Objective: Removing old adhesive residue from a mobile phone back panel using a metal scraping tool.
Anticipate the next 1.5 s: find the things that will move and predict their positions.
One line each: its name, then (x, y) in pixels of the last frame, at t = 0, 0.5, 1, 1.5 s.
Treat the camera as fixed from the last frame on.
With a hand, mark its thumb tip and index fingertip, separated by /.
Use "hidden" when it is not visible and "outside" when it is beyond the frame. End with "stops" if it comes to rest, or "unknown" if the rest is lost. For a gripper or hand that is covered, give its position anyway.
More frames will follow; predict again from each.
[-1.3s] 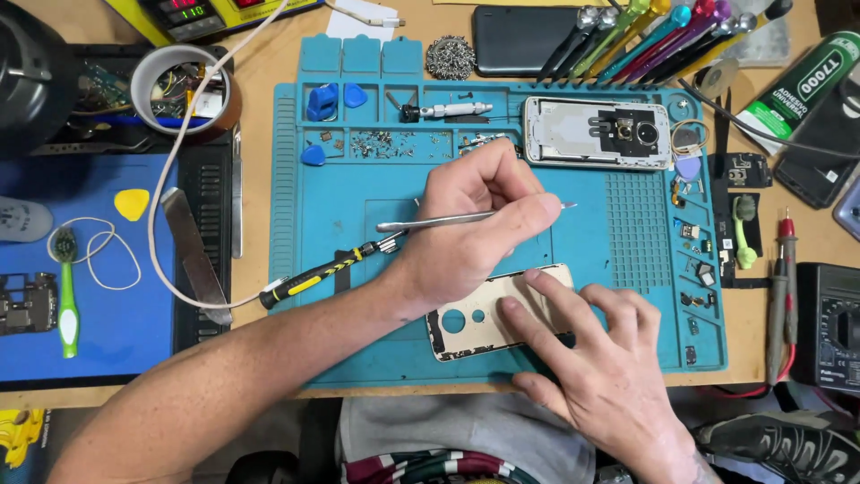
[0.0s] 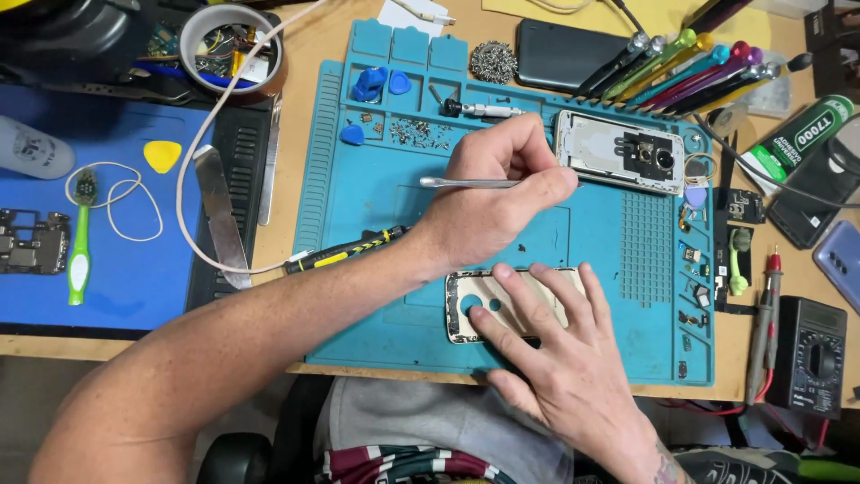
metal scraping tool: (500, 183) (502, 180) (487, 157) (481, 174)
beige phone back panel: (517, 305) (512, 303) (535, 313) (483, 308)
left hand: (570, 178)/(541, 186) (566, 178)/(536, 182) (556, 145)/(525, 159) (549, 150)/(524, 169)
right hand: (482, 372)/(474, 312) (459, 377)/(451, 319) (563, 457)/(549, 347) (469, 385)/(571, 241)

